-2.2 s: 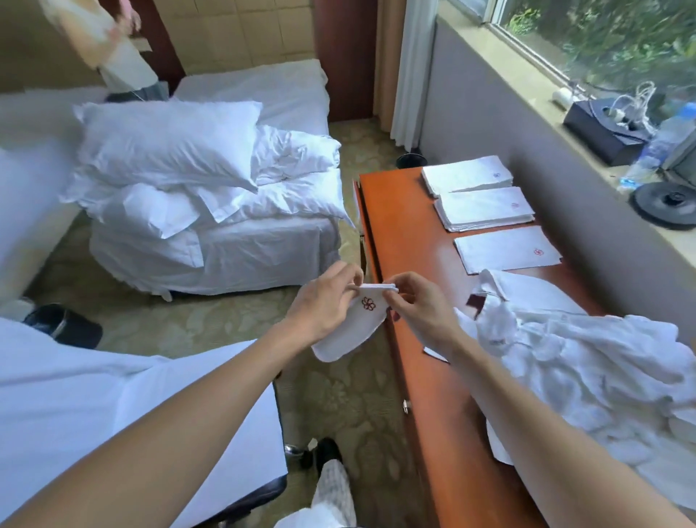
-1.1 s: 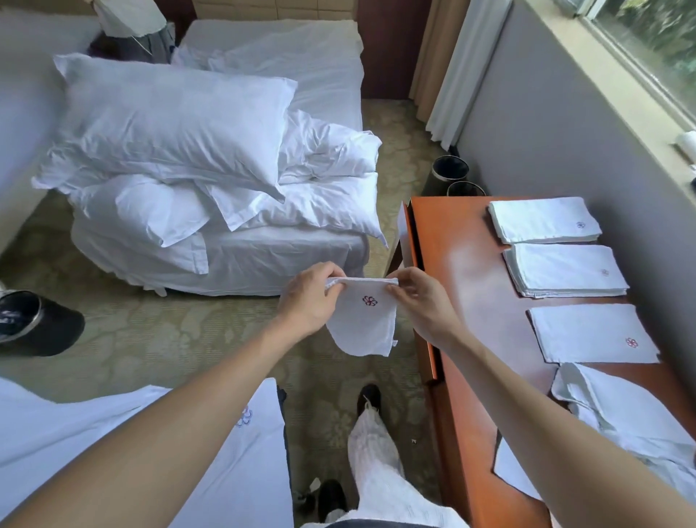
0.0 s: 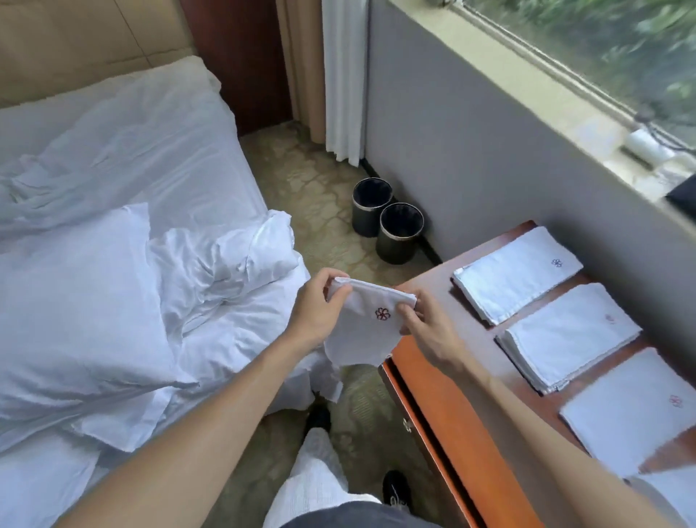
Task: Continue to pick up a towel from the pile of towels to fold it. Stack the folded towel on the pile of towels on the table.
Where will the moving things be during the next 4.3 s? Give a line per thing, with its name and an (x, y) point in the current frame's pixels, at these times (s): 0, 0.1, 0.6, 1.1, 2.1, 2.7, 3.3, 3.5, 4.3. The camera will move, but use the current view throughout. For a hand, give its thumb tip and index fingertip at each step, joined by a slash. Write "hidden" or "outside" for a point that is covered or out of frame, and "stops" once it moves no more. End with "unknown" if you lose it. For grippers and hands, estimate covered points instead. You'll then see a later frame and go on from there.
white towel with red flower: (365, 323) (374, 303) (481, 325) (594, 359) (637, 406) (626, 407) (628, 416) (625, 415) (627, 403)
left hand: (349, 283)/(350, 279) (362, 265)/(362, 259) (484, 269)/(485, 268) (627, 310)/(627, 317) outside/(689, 357) (622, 389)/(616, 368) (600, 411)/(594, 416) (597, 413)/(593, 404) (597, 413)/(629, 392)
right hand: (399, 300)/(399, 305) (410, 288)/(407, 292) (537, 304)/(532, 302) (675, 373)/(674, 370) outside (667, 424)/(685, 429) (647, 454)/(650, 448) (632, 459)/(641, 453) (618, 431)/(655, 423)

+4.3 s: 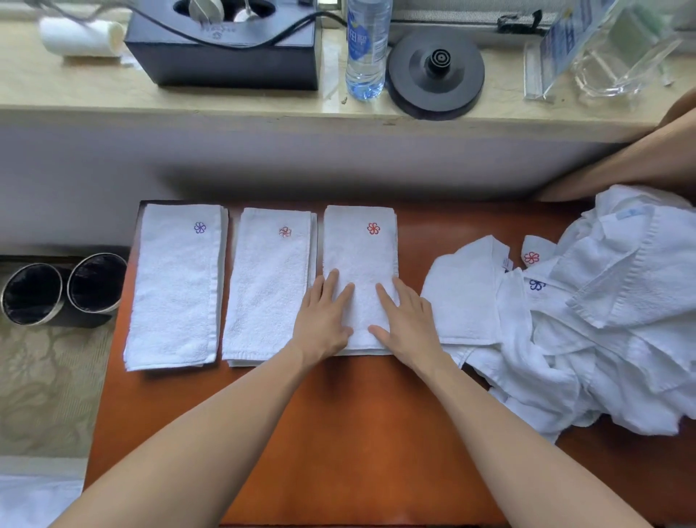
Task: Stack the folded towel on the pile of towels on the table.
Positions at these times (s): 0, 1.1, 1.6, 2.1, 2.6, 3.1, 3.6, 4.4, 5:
left hand: (349, 325)/(349, 279) (430, 464)/(440, 412) outside outside outside outside outside outside outside
right hand: (371, 321)/(382, 280) (475, 487)/(491, 439) outside outside outside outside outside outside outside

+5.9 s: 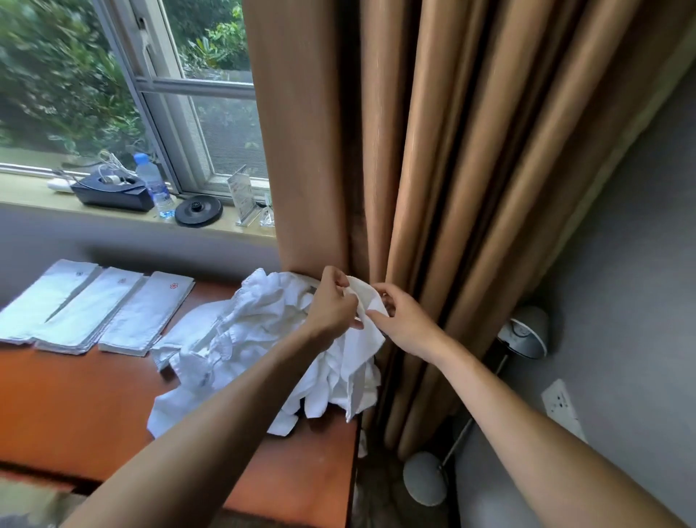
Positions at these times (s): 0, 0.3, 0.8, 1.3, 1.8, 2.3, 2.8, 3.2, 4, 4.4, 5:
white towel with red flower: (357, 343) (355, 344) (349, 345) (347, 347) (366, 345) (377, 332) (395, 344) (396, 350) (385, 352) (398, 354) (398, 351)
left hand: (345, 299)/(347, 288) (331, 303)/(352, 288) (323, 297)/(335, 279) (329, 298)/(337, 281) (345, 284)/(336, 288) (383, 285)/(374, 273) (383, 320)/(380, 321) (425, 320)/(421, 323) (404, 315)/(404, 312) (374, 300)/(365, 299) (370, 301)/(369, 303)
right hand: (364, 309)/(363, 292) (368, 314)/(372, 297) (370, 318)/(366, 305) (365, 314)/(361, 306) (386, 300)/(381, 296) (415, 300)/(412, 281) (417, 287)/(406, 290) (437, 318)/(433, 310) (398, 329)/(393, 314) (401, 318)/(401, 328) (408, 301)/(406, 300)

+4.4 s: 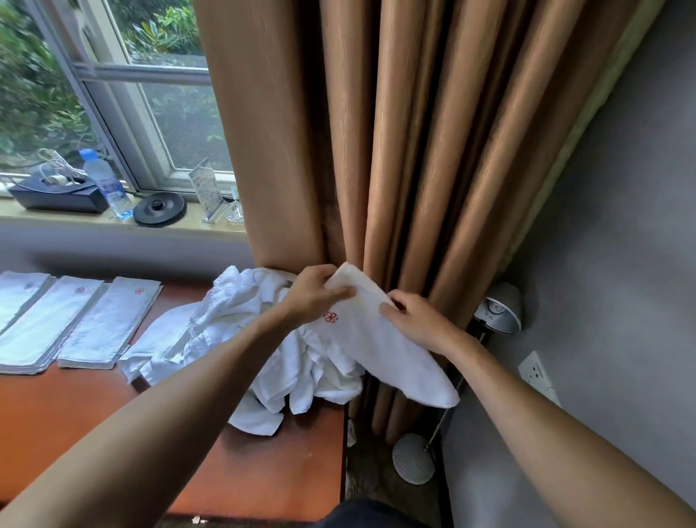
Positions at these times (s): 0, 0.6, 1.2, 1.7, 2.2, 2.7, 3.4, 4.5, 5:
white towel with red flower: (381, 341) (380, 338) (362, 321) (364, 319) (328, 316) (213, 340) outside outside outside
left hand: (353, 289)/(344, 289) (349, 290)/(348, 292) (334, 282)/(334, 270) (335, 271)/(332, 263) (293, 269)/(286, 264) (156, 301)/(148, 303) outside outside outside
right hand: (381, 305)/(382, 315) (387, 287)/(385, 286) (391, 276)/(393, 281) (399, 267)/(402, 273) (360, 258)/(360, 260) (241, 275)/(218, 283) (11, 405)/outside outside outside

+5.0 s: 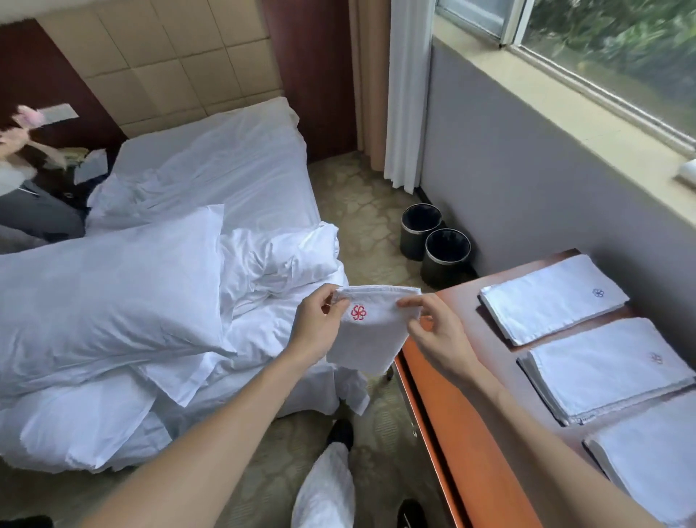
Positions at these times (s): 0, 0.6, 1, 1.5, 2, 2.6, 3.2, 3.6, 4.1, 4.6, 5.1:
white towel with red flower: (371, 329) (439, 291) (534, 346) (667, 437) (678, 451) (650, 454) (664, 452) (670, 453) (662, 455) stops
left hand: (345, 301)/(347, 301) (434, 244)/(437, 249) (559, 287)/(556, 296) outside outside outside (632, 431)/(643, 431) (625, 445)/(641, 435) (669, 420)/(692, 421) (691, 413)/outside (627, 448)/(648, 434)
right hand: (415, 322)/(396, 305) (470, 304)/(469, 276) (591, 364)/(599, 339) outside outside outside (666, 495)/(683, 483) (662, 520)/(665, 489) outside outside (667, 493)/outside

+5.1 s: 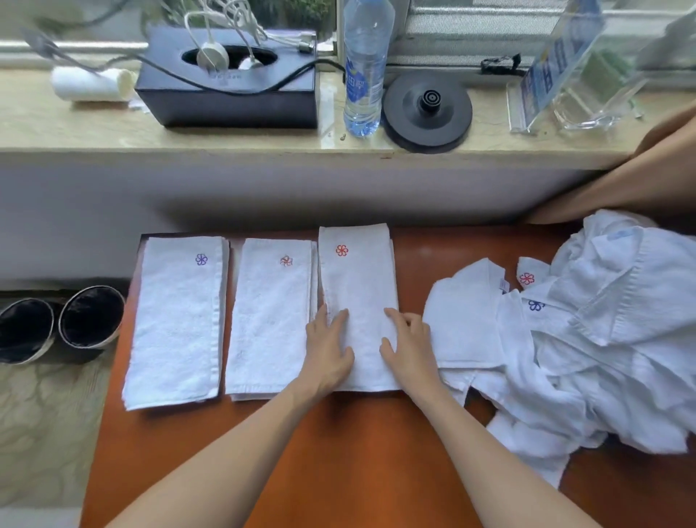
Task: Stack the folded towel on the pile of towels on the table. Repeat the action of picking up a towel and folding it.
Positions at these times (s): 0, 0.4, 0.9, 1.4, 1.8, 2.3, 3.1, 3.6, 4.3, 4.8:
left hand: (348, 348)/(343, 314) (328, 393)/(333, 353) (375, 491)/(392, 443) outside outside outside outside outside outside outside
right hand: (386, 341)/(388, 311) (394, 394)/(396, 361) outside/(465, 478) outside outside outside outside outside outside outside

